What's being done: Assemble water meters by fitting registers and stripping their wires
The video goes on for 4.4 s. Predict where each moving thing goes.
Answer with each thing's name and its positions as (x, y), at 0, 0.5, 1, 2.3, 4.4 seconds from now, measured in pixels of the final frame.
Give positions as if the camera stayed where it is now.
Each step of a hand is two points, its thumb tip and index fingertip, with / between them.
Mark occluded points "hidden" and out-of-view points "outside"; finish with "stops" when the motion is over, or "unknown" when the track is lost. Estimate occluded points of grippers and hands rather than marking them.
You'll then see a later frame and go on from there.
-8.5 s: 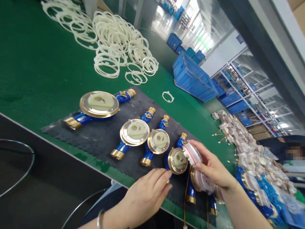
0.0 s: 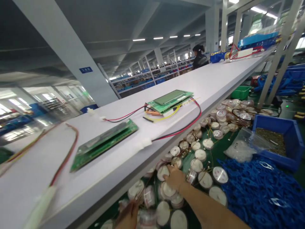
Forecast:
right hand: (165, 177)/(168, 168) outside (210, 181)/(206, 169) outside/(145, 223) unknown

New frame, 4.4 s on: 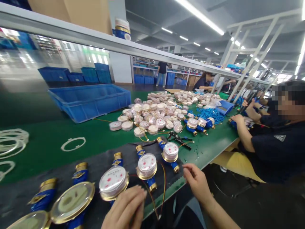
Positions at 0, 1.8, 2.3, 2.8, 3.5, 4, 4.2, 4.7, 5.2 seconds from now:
round meter register with wire: hidden (132, 113) (115, 120) (125, 183) (139, 199) (132, 201) (127, 205) (104, 219) (74, 201)
right hand: (184, 171)/(181, 169) (131, 119)/(133, 115) (111, 121)/(116, 105) (131, 201)/(120, 164) outside/(140, 181) (141, 224)/(135, 183) (136, 228)/(135, 180) outside/(121, 190) (68, 216)/(71, 181)

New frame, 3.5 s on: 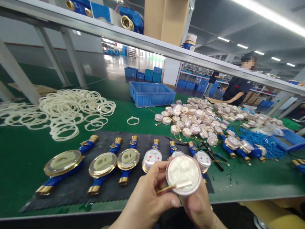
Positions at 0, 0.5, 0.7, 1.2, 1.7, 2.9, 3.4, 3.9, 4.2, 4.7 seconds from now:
round meter register with wire: (183, 175) (176, 174) (173, 175) (158, 174) (141, 152) (124, 159) stops
round meter register with wire: hidden hidden hidden hidden hidden hidden (170, 127) (176, 111) (171, 140) (183, 152)
left hand: (179, 199)/(174, 166) (168, 178)/(171, 169) (163, 177)/(167, 173) (143, 181)/(150, 176) (126, 195)/(136, 198) unknown
right hand: (191, 212)/(181, 163) (186, 193)/(176, 163) (180, 193)/(175, 160) (158, 189)/(162, 162) (135, 159)/(137, 139) (130, 161)/(119, 145) (170, 132)/(167, 127) (183, 108)/(172, 112) (184, 134)/(167, 142) (185, 173)/(187, 139)

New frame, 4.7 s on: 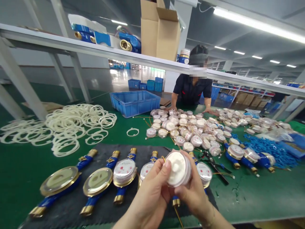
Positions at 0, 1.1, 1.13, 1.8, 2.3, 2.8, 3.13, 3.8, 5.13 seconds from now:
round meter register with wire: (178, 169) (180, 181) (179, 181) (107, 166) (98, 176) (97, 182) (95, 190) (94, 193) (93, 182)
left hand: (171, 161)/(174, 161) (163, 181)/(171, 175) (160, 183)/(168, 176) (92, 226)/(101, 212) outside/(98, 218) outside/(101, 221) outside/(97, 224) outside/(84, 228) unknown
right hand: (178, 194)/(182, 154) (195, 172)/(175, 169) (194, 172)/(174, 168) (102, 156)/(101, 162) (87, 170)/(92, 177) (84, 190)/(97, 170) (81, 204)/(98, 175) (79, 210)/(98, 177) (140, 163)/(129, 149)

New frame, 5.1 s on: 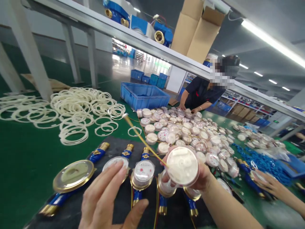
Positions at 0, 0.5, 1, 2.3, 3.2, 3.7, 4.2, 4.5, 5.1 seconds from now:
round meter register with wire: (183, 166) (194, 196) (169, 197) (74, 185) (69, 187) (65, 176) (65, 176) (65, 176) hidden
white plastic ring: (134, 132) (134, 132) (134, 132) (134, 132) (134, 132) (129, 137) (119, 127) (96, 136) (106, 116)
stack of white plastic rings: (74, 135) (74, 135) (74, 135) (74, 135) (74, 135) (74, 135) (63, 140) (50, 144) (1, 144)
small bunch of white plastic rings: (106, 128) (106, 128) (106, 128) (106, 128) (106, 128) (106, 128) (106, 128) (91, 139) (100, 121)
right hand: (200, 169)/(170, 150) (209, 176)/(181, 196) (179, 174)/(152, 183) (24, 197)/(69, 175) (34, 213)/(75, 177) (118, 142)/(121, 137) (113, 133)/(115, 130) (98, 148)/(91, 143) (102, 112)/(106, 105)

